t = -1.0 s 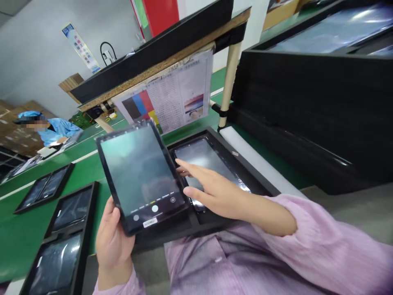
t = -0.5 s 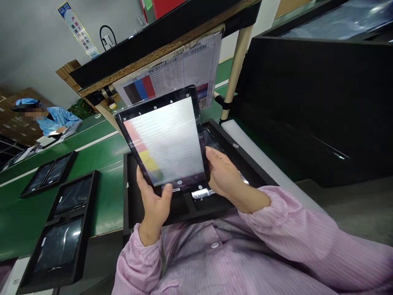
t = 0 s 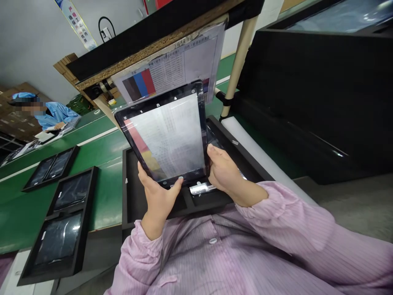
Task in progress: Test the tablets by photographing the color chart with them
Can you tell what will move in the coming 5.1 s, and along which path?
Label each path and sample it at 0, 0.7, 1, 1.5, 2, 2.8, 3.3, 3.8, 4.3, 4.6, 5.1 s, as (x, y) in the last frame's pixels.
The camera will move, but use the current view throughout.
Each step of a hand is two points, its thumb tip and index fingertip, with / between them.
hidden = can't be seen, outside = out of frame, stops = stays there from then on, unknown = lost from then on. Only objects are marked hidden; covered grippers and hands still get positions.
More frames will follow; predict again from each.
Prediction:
black tablet: (166, 139) (167, 141) (163, 156) (162, 170) (153, 175) stops
black tablet: (212, 147) (212, 147) (212, 147) (212, 147) (212, 147) (172, 143) (171, 139) (169, 138) (177, 151) (192, 153) (210, 161)
left hand: (178, 176)/(138, 162) (162, 177)/(140, 162) (131, 177)/(126, 164) (129, 188)/(124, 177) (127, 182)/(127, 176) (169, 180)/(140, 162) (183, 178)/(140, 163) (187, 179)/(140, 165) (144, 172)/(139, 158) (153, 176)/(146, 160) (185, 175)/(175, 157)
right hand: (205, 143)/(190, 144) (207, 142)/(188, 143) (196, 144)/(184, 109) (202, 138)/(195, 111) (224, 156)/(228, 155) (217, 143)/(201, 125) (210, 136)/(191, 134) (213, 137)/(191, 133) (224, 139)/(200, 116) (232, 122)/(221, 83) (224, 118)/(214, 118)

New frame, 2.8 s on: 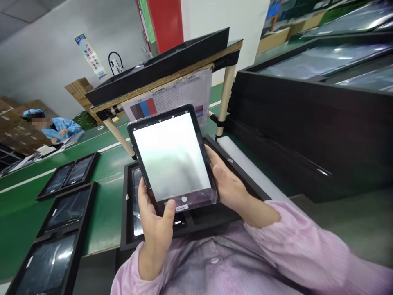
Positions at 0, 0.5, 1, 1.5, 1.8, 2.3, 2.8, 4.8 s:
black tablet: (173, 161) (171, 157) (170, 156) (178, 168) (191, 170) (208, 178) (203, 174) (203, 174)
black tablet: (58, 179) (58, 179) (58, 179) (58, 179) (58, 179) (58, 179) (58, 179) (92, 157)
black tablet: (80, 170) (80, 170) (80, 170) (80, 170) (80, 170) (80, 170) (80, 170) (110, 152)
black foam tray: (69, 175) (69, 175) (69, 175) (69, 175) (69, 175) (69, 175) (69, 175) (103, 155)
left hand: (170, 196)/(143, 177) (183, 194)/(143, 178) (187, 195)/(143, 180) (146, 187)/(142, 174) (155, 192)/(148, 176) (185, 191)/(175, 173) (143, 197)/(146, 188) (98, 154)/(101, 156)
right hand: (212, 162)/(198, 145) (207, 155)/(189, 152) (209, 156)/(189, 152) (218, 159)/(197, 137) (222, 146)/(212, 113) (218, 139)/(210, 138) (215, 173)/(201, 167) unknown

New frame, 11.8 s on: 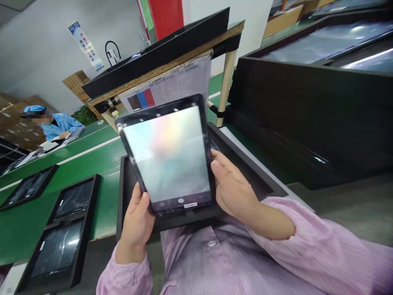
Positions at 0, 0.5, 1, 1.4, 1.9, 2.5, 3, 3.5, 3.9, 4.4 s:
black tablet: (169, 157) (170, 155) (170, 154) (170, 154) (170, 155) (162, 165) (170, 180) (148, 185) (137, 204) (137, 204)
black tablet: (212, 149) (212, 149) (212, 149) (212, 149) (212, 149) (212, 149) (212, 149) (212, 149) (205, 164) (171, 162)
left hand: (148, 188)/(145, 176) (181, 204)/(140, 180) (182, 203)/(138, 186) (182, 203)/(138, 186) (186, 206)/(138, 186) (132, 191)/(126, 180) (129, 198)/(127, 184) (124, 186)/(127, 180) (145, 199)/(139, 180) (174, 191)/(140, 175)
right hand: (210, 159)/(196, 147) (218, 161)/(205, 140) (216, 156)/(202, 152) (214, 157)/(200, 153) (214, 157)/(201, 153) (207, 149)/(189, 121) (198, 143)/(195, 112) (217, 164)/(225, 166) (208, 157)/(214, 137) (212, 164)/(189, 153)

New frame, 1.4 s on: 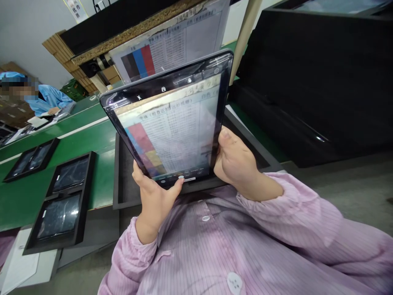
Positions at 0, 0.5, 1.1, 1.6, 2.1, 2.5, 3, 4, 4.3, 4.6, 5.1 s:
black tablet: (171, 123) (171, 123) (162, 127) (169, 151) (145, 159) (133, 172) stops
black tablet: (203, 133) (203, 133) (203, 133) (203, 133) (203, 133) (206, 137) (171, 134) (167, 125) (165, 125) (167, 126) (190, 145)
left hand: (179, 177)/(135, 159) (183, 179)/(135, 159) (128, 164)/(123, 153) (126, 170)/(123, 158) (121, 160)/(124, 156) (142, 172)/(136, 154) (172, 165)/(137, 150) (181, 174)/(135, 158) (185, 176)/(135, 158) (169, 176)/(135, 155) (142, 160)/(131, 144)
right hand: (220, 125)/(203, 125) (220, 125)/(204, 124) (217, 109)/(196, 80) (205, 108)/(203, 74) (218, 140)/(225, 142) (210, 130)/(218, 111) (216, 134)/(190, 125) (220, 129)/(208, 146) (221, 128)/(209, 146) (221, 127)/(199, 142) (252, 100)/(234, 47)

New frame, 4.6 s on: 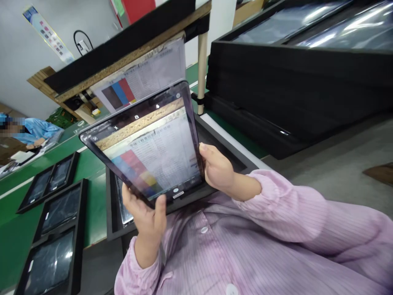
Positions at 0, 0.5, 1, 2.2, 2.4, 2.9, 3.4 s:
black tablet: (123, 205) (123, 205) (123, 205) (123, 205) (123, 205) (123, 205) (138, 168)
black tablet: (150, 147) (175, 161) (194, 153) (188, 153) (188, 153) (188, 153) (193, 153)
black foam tray: (181, 202) (181, 202) (181, 202) (181, 202) (181, 202) (181, 202) (163, 168)
left hand: (161, 195)/(124, 179) (132, 183)/(120, 168) (159, 158)/(157, 151) (125, 187)/(125, 178) (130, 188)/(132, 179) (141, 184)/(147, 173) (103, 204)/(107, 195)
right hand: (196, 142)/(183, 157) (206, 125)/(187, 83) (206, 98)/(193, 108) (210, 142)/(199, 147) (209, 143)/(199, 150) (217, 143)/(205, 147) (225, 135)/(213, 130)

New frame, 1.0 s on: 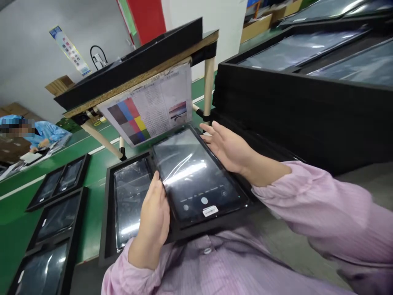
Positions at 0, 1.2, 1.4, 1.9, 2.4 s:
black tablet: (131, 201) (131, 201) (131, 201) (131, 201) (139, 198)
left hand: (159, 178)/(158, 168) (122, 204)/(123, 193) (127, 206)/(130, 196) (139, 203)/(146, 190) (99, 220)/(104, 208)
right hand: (211, 120)/(197, 126) (214, 164)/(202, 167) (213, 166)/(202, 171) (221, 167)/(208, 169) (231, 158)/(218, 150)

